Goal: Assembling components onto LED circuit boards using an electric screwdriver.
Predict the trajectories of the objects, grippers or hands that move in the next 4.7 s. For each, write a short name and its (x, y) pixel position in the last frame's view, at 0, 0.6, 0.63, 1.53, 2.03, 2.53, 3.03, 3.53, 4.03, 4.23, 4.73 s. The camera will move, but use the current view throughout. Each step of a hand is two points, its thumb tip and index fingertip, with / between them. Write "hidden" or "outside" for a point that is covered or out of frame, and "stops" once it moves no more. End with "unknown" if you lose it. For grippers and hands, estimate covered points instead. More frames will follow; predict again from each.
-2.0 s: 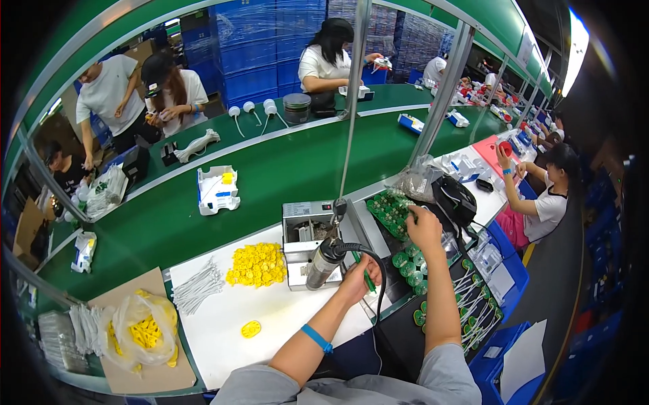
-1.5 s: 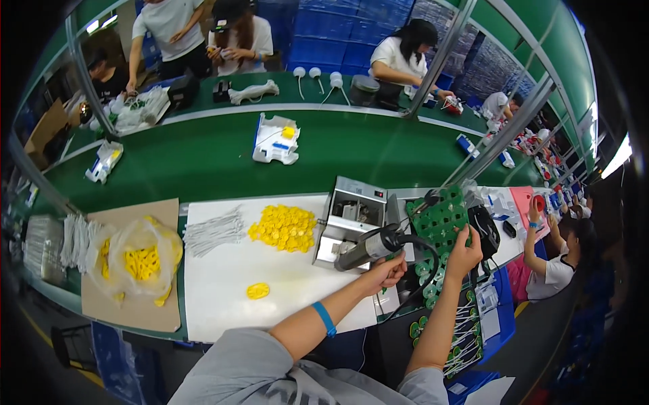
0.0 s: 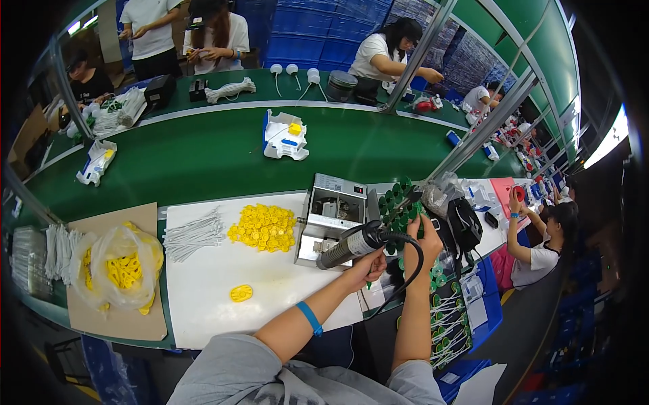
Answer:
green circuit board panel: (400, 208) (407, 228) (408, 229) (414, 259) (387, 272) (406, 262) (405, 215) (403, 214) (405, 222) (407, 227) (412, 268)
bunch of green board edge strips: (369, 277) (370, 272) (371, 273) (378, 269) (373, 262) (373, 267) (371, 268) (373, 270) (372, 276) (374, 275) (378, 263)
left hand: (380, 244)/(382, 263) (378, 242)/(385, 256) (378, 243)/(385, 256) (386, 251)/(387, 258) (386, 256)/(394, 253) (387, 248)/(384, 253) (369, 242)/(379, 249) (372, 241)/(381, 249) (379, 247)/(385, 255) (379, 246)/(387, 254) (392, 254)/(391, 256)
right hand: (417, 218)/(419, 214) (432, 237)/(433, 234) (432, 240)/(433, 237) (432, 274)/(429, 269) (406, 272)/(384, 273) (408, 269)/(412, 260) (398, 232)/(402, 228) (393, 232)/(397, 229) (403, 233)/(402, 232) (402, 245)/(402, 245) (425, 274)/(418, 270)

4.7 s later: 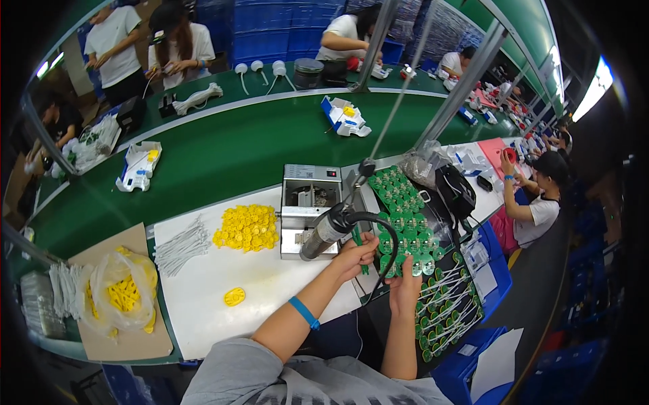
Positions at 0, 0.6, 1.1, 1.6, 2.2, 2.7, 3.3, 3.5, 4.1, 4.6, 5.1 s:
green circuit board panel: (408, 246) (422, 245) (414, 252) stops
green circuit board panel: (394, 190) (394, 190) (394, 190) (396, 193) (398, 193) (394, 189) (382, 179) (383, 180) (410, 179) (392, 208) (406, 244)
bunch of green board edge strips: (361, 250) (370, 248) (375, 251) (374, 251) (368, 249) (356, 259) (352, 271) (354, 270) (352, 272) (356, 254) (363, 252)
left hand: (374, 239)/(373, 240) (385, 238)/(383, 243) (388, 235)/(386, 244) (382, 229)/(383, 245) (371, 226)/(381, 241) (366, 234)/(367, 255) (351, 229)/(359, 252) (358, 232)/(361, 249) (357, 229)/(361, 252) (361, 231)/(369, 245) (376, 246)/(371, 247)
right hand: (412, 256)/(404, 252) (429, 248)/(426, 242) (422, 252)/(409, 260) (413, 198)/(435, 192) (414, 193)/(435, 186) (410, 185)/(413, 182) (394, 182)/(397, 178) (396, 181)/(399, 177) (404, 184)/(407, 182) (411, 209)/(414, 204) (430, 256)/(431, 253)

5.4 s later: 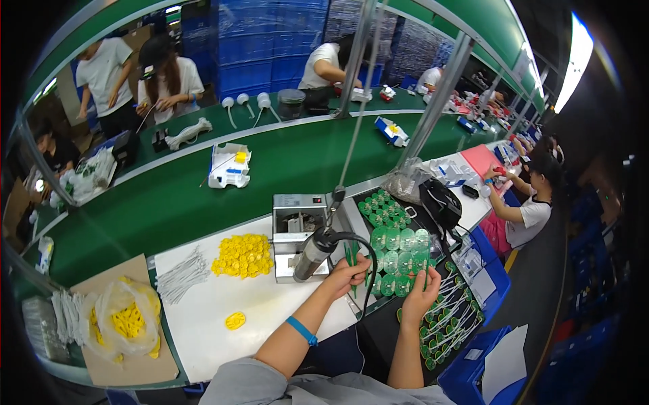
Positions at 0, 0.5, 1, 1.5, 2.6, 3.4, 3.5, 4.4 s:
green circuit board panel: (400, 261) (409, 255) (350, 273) (367, 265) (373, 206) (376, 205) (374, 204) (380, 224)
bunch of green board edge strips: (352, 263) (366, 262) hidden hidden (340, 276) (340, 275) (340, 275) (341, 284)
left hand: (366, 261)/(363, 264) (373, 253)/(374, 254) (371, 258)/(374, 256) (368, 247)/(367, 252) (333, 246)/(342, 257) stops
right hand: (422, 272)/(424, 267) (446, 261)/(443, 257) (388, 268)/(380, 263) (383, 275)/(409, 244) (353, 225)/(361, 221) (353, 224)/(358, 221) (352, 225)/(357, 222) (359, 239)/(364, 237)

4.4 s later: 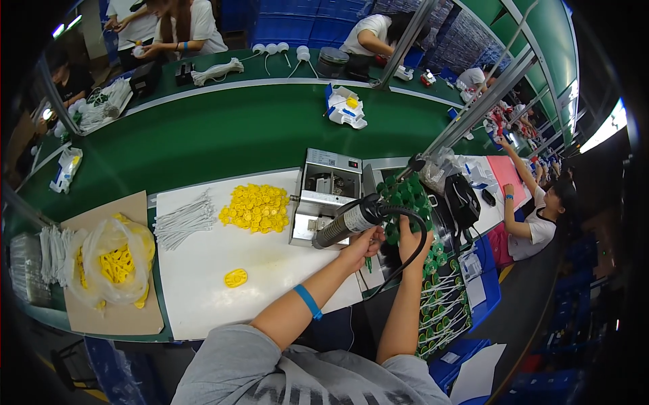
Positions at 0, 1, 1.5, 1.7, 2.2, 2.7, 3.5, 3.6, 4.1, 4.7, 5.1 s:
green circuit board panel: (404, 206) (434, 246) (425, 255) stops
green circuit board panel: (419, 195) (419, 195) (419, 195) (419, 195) (422, 198) (418, 193) (401, 179) (402, 180) (401, 185) (406, 194) (419, 233)
bunch of green board edge strips: (368, 258) (384, 240) (389, 243) (390, 239) (395, 244) (390, 245) (371, 259) (372, 260) (370, 260) (370, 254) (373, 251)
left hand: (373, 218)/(380, 233) (397, 231)/(394, 232) (403, 240)/(401, 238) (403, 232)/(400, 234) (407, 235)/(411, 239) (401, 229)/(408, 236) (381, 225)/(386, 232) (381, 224)/(386, 232) (381, 225)/(389, 240) (379, 223)/(391, 237) (391, 238)/(386, 238)
right hand: (404, 215)/(407, 214) (447, 257)/(443, 246) (445, 267)/(430, 259) (442, 274)/(413, 280) (439, 206)/(453, 204) (439, 194)/(441, 200) (422, 179)/(427, 187) (421, 179)/(427, 187) (426, 184)/(429, 193) (429, 194)/(430, 203) (444, 239)/(445, 248)

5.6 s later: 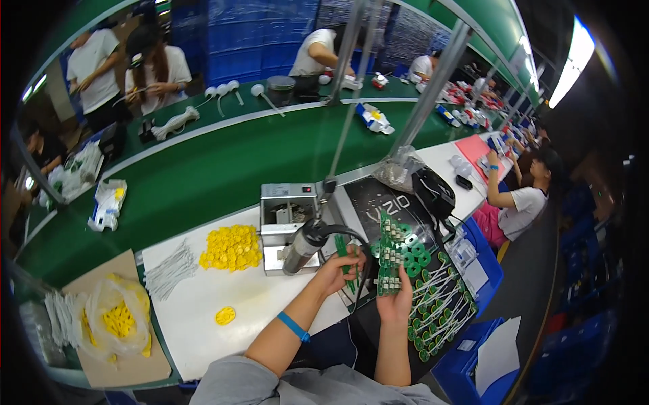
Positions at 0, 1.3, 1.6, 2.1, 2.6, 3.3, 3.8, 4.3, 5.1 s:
green circuit board panel: (389, 257) (368, 208) (351, 204) (351, 201) (358, 200) (359, 208) (371, 239) (403, 247) (406, 254)
bunch of green board edge strips: (346, 263) (341, 276) (335, 272) (335, 273) (334, 276) (332, 282) (331, 281) (339, 265) (364, 261)
left hand: (356, 258)/(355, 256) (332, 243)/(345, 246) (329, 244)/(338, 242) (327, 243)/(337, 244) (328, 241)/(337, 247) (327, 243)/(335, 254) (339, 247)/(340, 254) (351, 249)/(355, 250) (372, 247)/(377, 257)
right hand: (404, 265)/(395, 258) (359, 227)/(363, 224) (343, 223)/(346, 219) (342, 222)/(344, 218) (348, 218)/(351, 215) (375, 211)/(379, 206) (384, 249)/(390, 236) (420, 269)/(427, 260) (431, 273)/(437, 270)

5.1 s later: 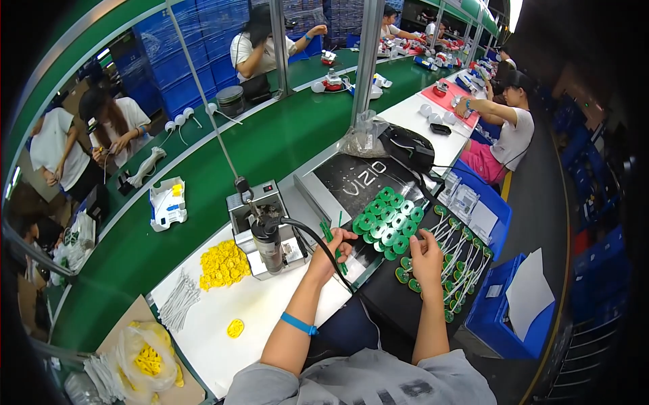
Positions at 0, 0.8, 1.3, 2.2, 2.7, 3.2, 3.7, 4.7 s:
green circuit board panel: (388, 223) (383, 200) (384, 197) (384, 197) (384, 197) (384, 197) (376, 211) (355, 220)
bunch of green board edge strips: (335, 245) (338, 242) (345, 243) (371, 252) (433, 238) hidden hidden hidden
left hand: (338, 229)/(348, 237) (345, 226)/(353, 231) (360, 234)/(353, 257) (381, 235)/(401, 242) (372, 238)/(381, 223) (346, 242)/(378, 238) (304, 326)/(322, 320) (214, 369)/(191, 356)
right hand: (412, 238)/(420, 233) (401, 210)/(402, 209) (371, 259)/(370, 252) (373, 270)/(377, 263) (427, 240)/(421, 243) (421, 238)/(408, 246) (374, 239)/(394, 216) (351, 253)/(357, 221)

